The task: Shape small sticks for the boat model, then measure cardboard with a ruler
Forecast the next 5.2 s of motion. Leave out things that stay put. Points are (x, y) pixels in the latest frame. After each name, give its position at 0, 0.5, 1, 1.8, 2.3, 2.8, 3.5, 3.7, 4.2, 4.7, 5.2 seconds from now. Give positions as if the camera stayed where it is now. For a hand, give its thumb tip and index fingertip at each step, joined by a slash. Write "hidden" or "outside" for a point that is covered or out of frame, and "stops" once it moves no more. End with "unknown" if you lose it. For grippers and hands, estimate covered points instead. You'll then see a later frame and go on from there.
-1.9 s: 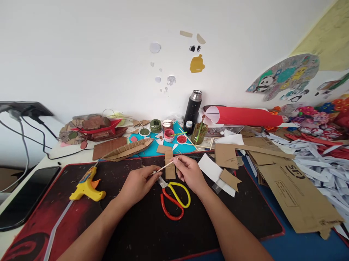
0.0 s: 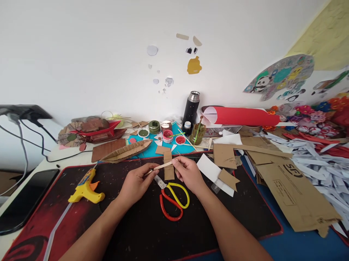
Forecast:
thin wooden stick: (163, 166) (164, 166) (163, 168) (161, 164) (140, 160) (145, 163) (148, 165) stops
square cardboard piece: (225, 156) (225, 156) (225, 156) (225, 156) (225, 156) (225, 156) (225, 158) (227, 162) (231, 169) (224, 162) (224, 162)
small notched cardboard piece: (228, 179) (228, 179) (228, 179) (228, 179) (228, 179) (228, 179) (228, 179) (228, 179) (228, 179) (228, 179) (240, 194)
long cardboard strip: (262, 150) (262, 150) (262, 150) (262, 150) (262, 150) (262, 150) (262, 150) (262, 150) (276, 160) (278, 171) (278, 171)
left hand: (157, 170)/(160, 169) (156, 170)/(159, 170) (158, 173)/(160, 171) (151, 166)/(154, 162) (141, 161)/(146, 157) (148, 165)/(151, 160) (151, 166)/(153, 163) (152, 167)/(153, 164) (151, 166)/(152, 163) (151, 166)/(152, 163) (153, 167)/(155, 164)
right hand: (171, 158)/(172, 167) (171, 159)/(171, 167) (170, 160)/(171, 168) (171, 164)/(171, 172) (187, 150)/(186, 155) (189, 148)/(188, 148) (224, 147)/(225, 146) (227, 151)/(227, 151) (233, 166)/(232, 168) (240, 177)/(235, 179) (237, 183)/(229, 177)

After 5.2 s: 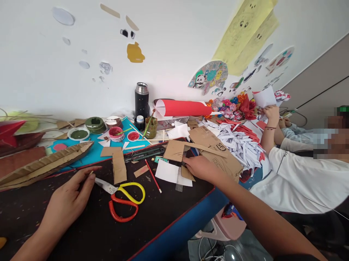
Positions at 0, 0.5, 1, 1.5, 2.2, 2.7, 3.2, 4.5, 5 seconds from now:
thin wooden stick: (91, 173) (92, 174) (91, 174) (84, 173) (90, 174) (92, 174) (94, 174) stops
clear plastic ruler: (180, 181) (179, 165) (145, 189) (122, 203) stops
red and white paper rectangle: (173, 173) (173, 173) (173, 173) (165, 170) (175, 169) (173, 175) (175, 179) (181, 170) (183, 171)
small notched cardboard piece: (187, 173) (185, 177) hidden hidden hidden (201, 165) stops
left hand: (95, 175)/(100, 170) (96, 176)/(100, 171) (96, 175)/(101, 170) (87, 176)/(92, 168) (94, 176)/(99, 170) (96, 175)/(100, 170) (98, 176)/(101, 170) stops
right hand: (187, 165)/(181, 162) (194, 159)/(189, 158) (164, 185)/(163, 188) (163, 178)/(159, 178) (191, 171)/(187, 165) (174, 183)/(177, 162) (187, 175)/(185, 174) (186, 172)/(185, 170) (183, 137)/(184, 133)

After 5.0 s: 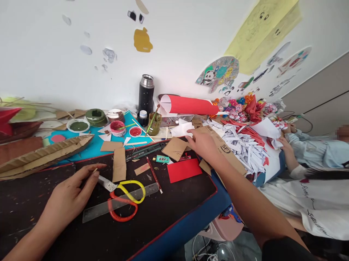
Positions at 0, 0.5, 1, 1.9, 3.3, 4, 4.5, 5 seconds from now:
white tissue: (182, 129) (181, 129) (183, 128) (186, 125) (204, 120) stops
right hand: (188, 137)/(188, 132) (186, 127)/(189, 126) (190, 126)/(193, 127) (191, 125)/(192, 123) (191, 128)/(191, 130) (191, 131)/(191, 130) (193, 124)/(192, 124) (193, 126)/(193, 124)

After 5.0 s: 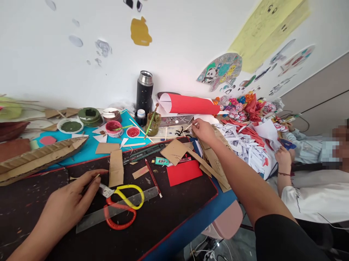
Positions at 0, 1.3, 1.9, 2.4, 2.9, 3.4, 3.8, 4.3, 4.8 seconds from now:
thin wooden stick: (97, 176) (91, 181) (93, 192) (94, 190) (110, 191) (111, 205) (112, 211) (115, 224) (120, 235)
thin wooden stick: (188, 127) (196, 131) (123, 174) (109, 175) (120, 187) hidden hidden hidden (150, 252)
left hand: (99, 179)/(103, 173) (97, 182)/(103, 173) (104, 191)/(111, 181) (101, 186)/(107, 190) (104, 195)/(93, 212) (106, 205)/(89, 223) (105, 211)/(87, 229) (109, 221)/(95, 240) (115, 230)/(108, 247)
right hand: (193, 126)/(193, 124) (201, 131)/(202, 130) (130, 171)/(130, 167) (111, 178)/(113, 178) (123, 188)/(129, 191) (124, 204)/(135, 202) (120, 215)/(136, 207) (128, 226)/(132, 231) (127, 241)/(141, 250)

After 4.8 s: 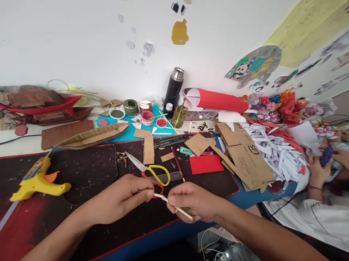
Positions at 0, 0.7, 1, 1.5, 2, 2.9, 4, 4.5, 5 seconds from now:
thin wooden stick: (158, 196) (157, 173) (154, 171) (156, 175) (136, 154) (146, 153) (142, 151) stops
thin wooden stick: (183, 212) (174, 190) (159, 181) (168, 190) (193, 187) hidden hidden hidden hidden
left hand: (155, 191)/(147, 203) (154, 173)/(153, 182) (155, 169)/(144, 183) (153, 174)/(153, 183) (133, 154)/(135, 154) (143, 155)/(140, 156) (140, 151)/(138, 154) (138, 156)/(139, 157) (139, 153)/(139, 159)
right hand: (167, 198)/(173, 211) (162, 174)/(165, 186) (156, 179)/(165, 185) (158, 178)/(163, 190) (187, 174)/(187, 187) (187, 144)/(185, 148) (145, 149)/(148, 154) (143, 152)/(144, 155) (145, 151)/(147, 155)

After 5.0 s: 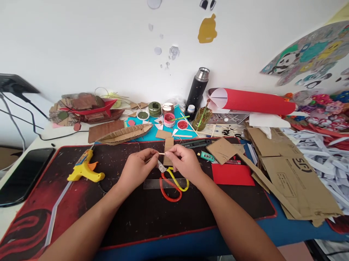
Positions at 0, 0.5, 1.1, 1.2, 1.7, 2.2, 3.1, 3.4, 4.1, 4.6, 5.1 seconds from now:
thin wooden stick: (161, 154) (165, 153) (167, 157) (165, 159) (144, 143) (129, 140) (108, 136) (108, 136) (106, 137) (108, 139) hidden
left hand: (159, 154)/(160, 159) (165, 157)/(162, 164) (167, 158)/(166, 158) (168, 161)/(166, 160) (149, 147)/(144, 143) unknown
right hand: (165, 152)/(167, 157) (168, 151)/(167, 154) (168, 152)/(170, 156) (166, 155)/(168, 159) (168, 154)/(168, 158) (166, 157)/(165, 162) (166, 159)/(165, 163) stops

